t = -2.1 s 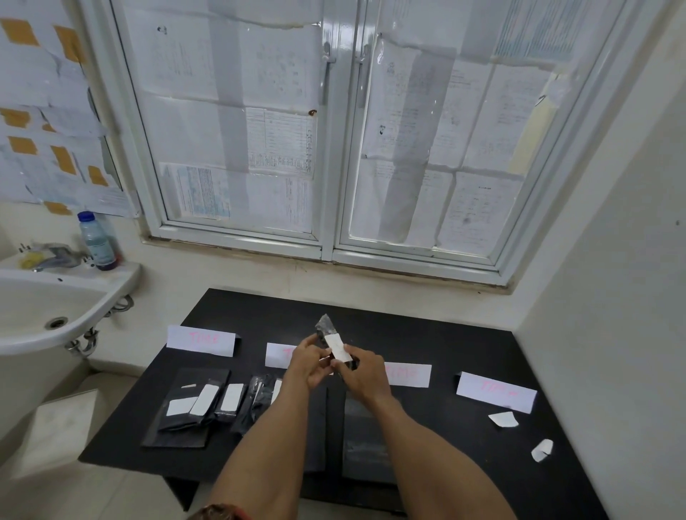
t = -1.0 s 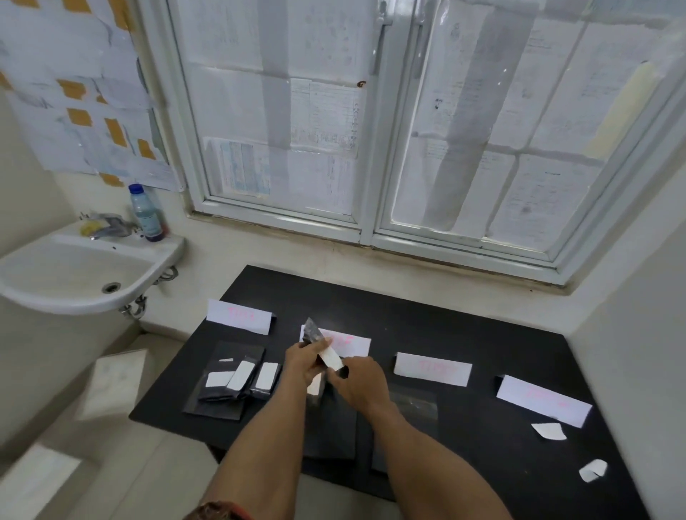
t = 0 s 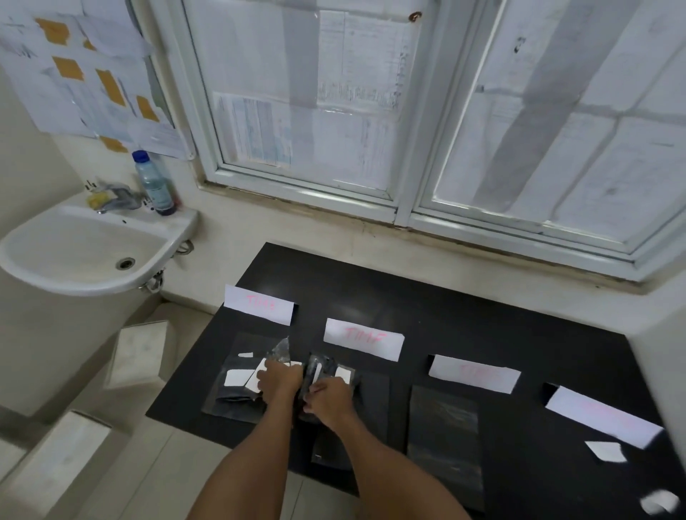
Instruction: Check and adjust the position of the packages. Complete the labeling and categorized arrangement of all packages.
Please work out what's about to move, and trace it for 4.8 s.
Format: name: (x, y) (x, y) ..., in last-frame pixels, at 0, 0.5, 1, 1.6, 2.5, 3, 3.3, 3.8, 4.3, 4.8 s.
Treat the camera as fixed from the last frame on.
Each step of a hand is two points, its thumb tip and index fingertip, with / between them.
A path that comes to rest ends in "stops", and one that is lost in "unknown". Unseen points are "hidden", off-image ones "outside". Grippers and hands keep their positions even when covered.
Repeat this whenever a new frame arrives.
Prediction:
large flat glossy black package: (445, 445) (445, 445) (452, 446) (472, 453) (615, 425) (610, 422) (601, 422) (594, 398) (550, 378) (493, 358)
white sticker label: (659, 502) (659, 502) (659, 502) (659, 502) (653, 508) (663, 497) (662, 492) (661, 399) (534, 350) (489, 339)
left hand: (296, 370)/(275, 367) (399, 389)/(394, 376) (442, 452)/(424, 442) (449, 452)/(454, 450) (614, 395)/(594, 405) (609, 393)/(588, 402) (599, 393)/(583, 404) (591, 366)/(581, 379) (563, 347)/(550, 363) (499, 334)/(477, 342)
right hand: (309, 407)/(308, 405) (442, 423)/(443, 416) (477, 471)/(479, 465) (505, 481)/(501, 485) outside/(676, 505) (679, 506)/(674, 496) (668, 504)/(661, 497) outside (562, 386)/(551, 371) (506, 383)/(502, 377)

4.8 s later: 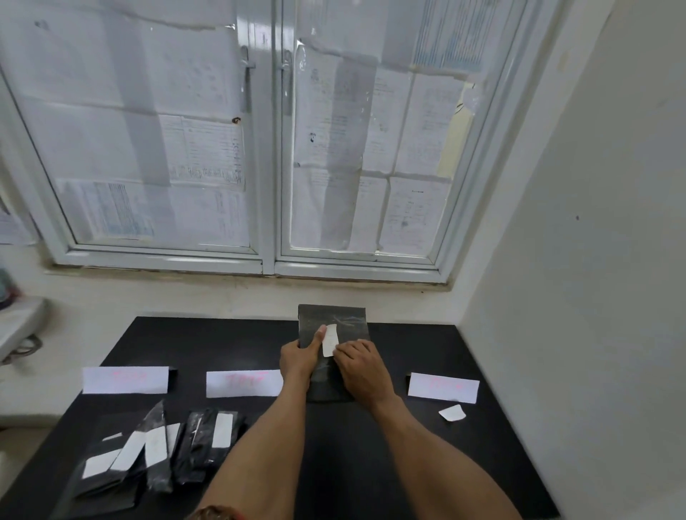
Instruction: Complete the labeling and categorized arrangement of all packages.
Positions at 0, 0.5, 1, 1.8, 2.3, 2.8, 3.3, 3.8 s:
large flat glossy black package: (332, 353) (330, 368) (319, 365) (316, 362) (311, 371) (230, 383) (142, 436) (139, 446)
white sticker label: (330, 340) (320, 355) (313, 352) (309, 348) (302, 358) (222, 372) (128, 424) (132, 423)
left hand: (325, 328)/(318, 343) (319, 331)/(312, 361) (303, 336)/(303, 359) (300, 328)/(295, 356) (297, 337)/(291, 365) (204, 359)/(203, 383) (121, 432)/(123, 433) (156, 426)/(134, 432)
right hand: (337, 365)/(335, 362) (328, 358)/(325, 342) (311, 377)/(310, 352) (320, 376)/(329, 347) (307, 364)/(315, 331) (262, 383)/(265, 391) (178, 442)/(174, 449) (215, 411)/(210, 410)

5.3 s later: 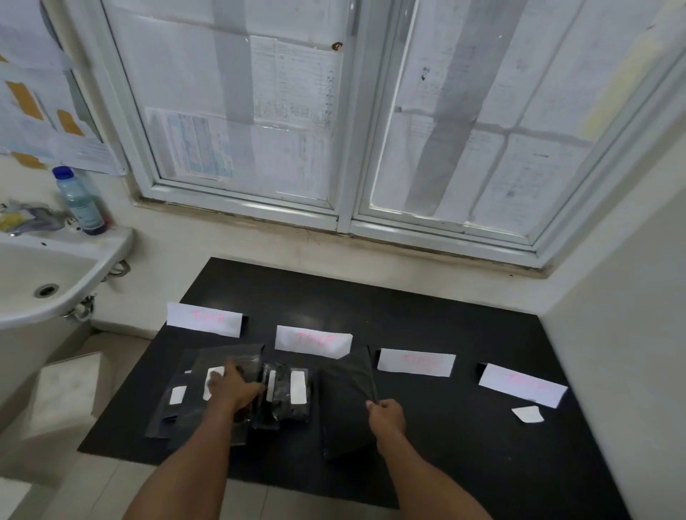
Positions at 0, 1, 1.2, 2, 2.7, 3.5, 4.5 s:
large flat matte black package: (348, 403) (393, 401) (421, 388) (529, 371) (509, 363) (497, 346) (441, 364)
white sticker label: (527, 414) (527, 414) (527, 414) (538, 416) (521, 417) (527, 339) (431, 345)
left hand: (262, 387)/(224, 360) (292, 386)/(253, 379) (378, 368)/(352, 363) (516, 363)/(506, 363) (497, 357)/(486, 360) (484, 338)/(474, 342) (434, 353)/(422, 359)
right hand: (369, 405)/(373, 407) (422, 407)/(420, 412) (443, 405)/(440, 408) (552, 419)/(560, 418) (538, 400)/(547, 408) (538, 349)/(542, 350) (449, 319)/(501, 325)

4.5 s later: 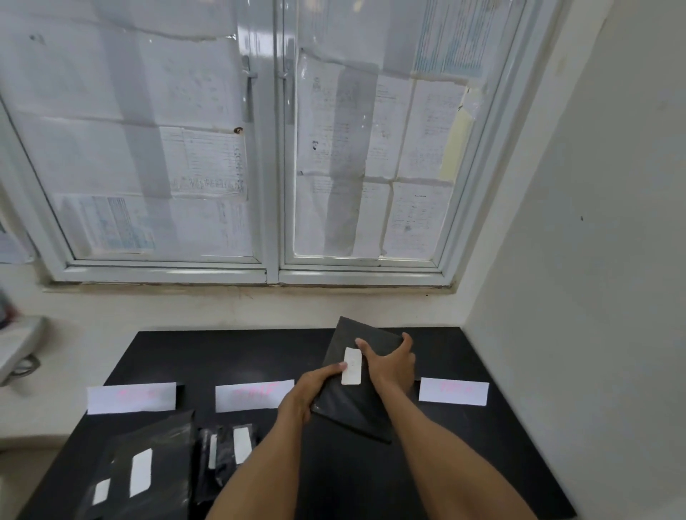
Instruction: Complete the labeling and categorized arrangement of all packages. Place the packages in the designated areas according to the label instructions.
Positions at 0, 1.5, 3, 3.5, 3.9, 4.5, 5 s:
large flat glossy black package: (148, 474) (148, 474) (148, 474) (148, 474) (148, 474) (144, 488) (203, 385)
white sticker label: (140, 472) (140, 472) (140, 472) (140, 472) (140, 472) (126, 480) (191, 385)
large flat matte black package: (358, 378) (293, 327) (174, 364) (167, 359) stops
white sticker label: (352, 366) (289, 322) (167, 354) (157, 355) stops
left hand: (351, 371)/(346, 380) (271, 316)/(287, 334) (125, 354)/(121, 362) (118, 346)/(114, 351) (114, 388)/(114, 385) (118, 450)/(86, 483) (206, 354)/(195, 356)
right hand: (359, 338)/(405, 335) (307, 319)/(356, 314) (193, 346)/(192, 344) (173, 349)/(185, 346) (176, 386)/(186, 383) (155, 459)/(162, 450) (199, 364)/(229, 358)

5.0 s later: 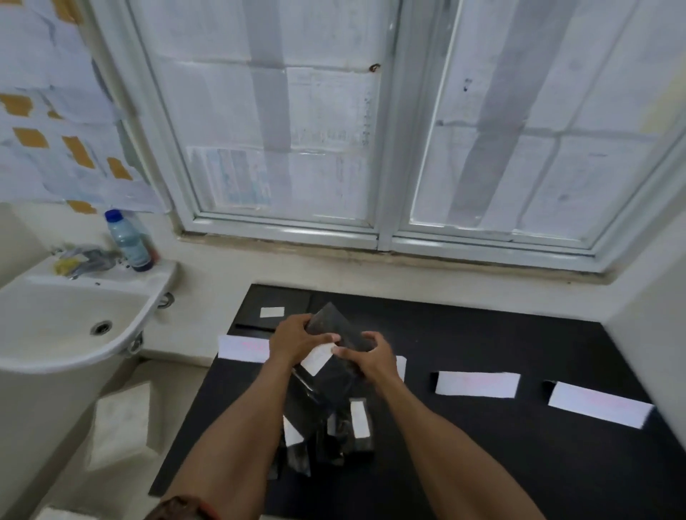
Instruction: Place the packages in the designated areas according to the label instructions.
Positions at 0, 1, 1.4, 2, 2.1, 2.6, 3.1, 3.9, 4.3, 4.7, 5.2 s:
large flat glossy black package: (326, 358) (371, 321) stops
white sticker label: (317, 358) (376, 312) stops
chunky black package with white label: (359, 421) (359, 421) (359, 421) (358, 421) (357, 424) (356, 400) (400, 348) (552, 337) (568, 341) (575, 336) (575, 340)
left hand: (340, 335)/(325, 332) (349, 314)/(344, 311) (349, 311)/(340, 307) (352, 408)/(338, 396) (347, 416)/(337, 403) (339, 400)/(338, 394) (394, 341)/(381, 319) (552, 332)/(545, 325) (573, 334)/(565, 330) (585, 325)/(571, 323) (426, 332)/(419, 325)
right hand: (335, 346)/(357, 338) (396, 317)/(392, 324) (387, 321)/(391, 327) (368, 421)/(373, 438) (355, 437)/(358, 448) (369, 404)/(376, 409) (400, 343)/(400, 350) (572, 310)/(575, 332) (597, 336)/(588, 339) (602, 327)/(611, 323) (457, 336)/(452, 330)

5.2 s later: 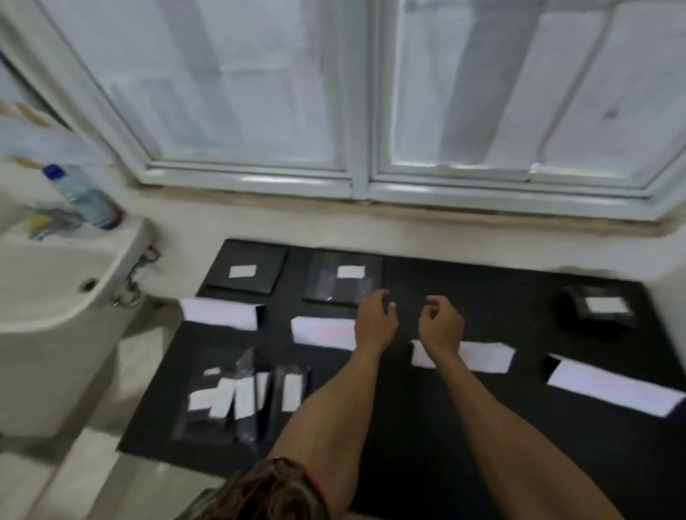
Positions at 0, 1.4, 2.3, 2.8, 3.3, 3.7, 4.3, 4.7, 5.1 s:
oblong black package with white label: (292, 393) (305, 327) (341, 265) (338, 272) stops
small slim black package with white label: hidden (272, 415) (272, 415) (272, 415) (272, 415) (273, 415) (291, 389) (277, 380) (267, 362)
left hand: (390, 306)/(386, 296) (279, 328)/(279, 308) (323, 273)/(322, 258) (257, 318)/(260, 295) (207, 401)/(214, 373) (213, 403)/(220, 374) (265, 403)/(276, 381) (248, 382)/(258, 368) (229, 379)/(241, 365)
right hand: (427, 313)/(424, 304) (294, 344)/(320, 322) (354, 278)/(354, 259) (310, 334)/(308, 328) (262, 450)/(266, 435) (255, 436)/(269, 433) (283, 419)/(286, 397) (269, 404)/(276, 386) (263, 390)/(260, 361)

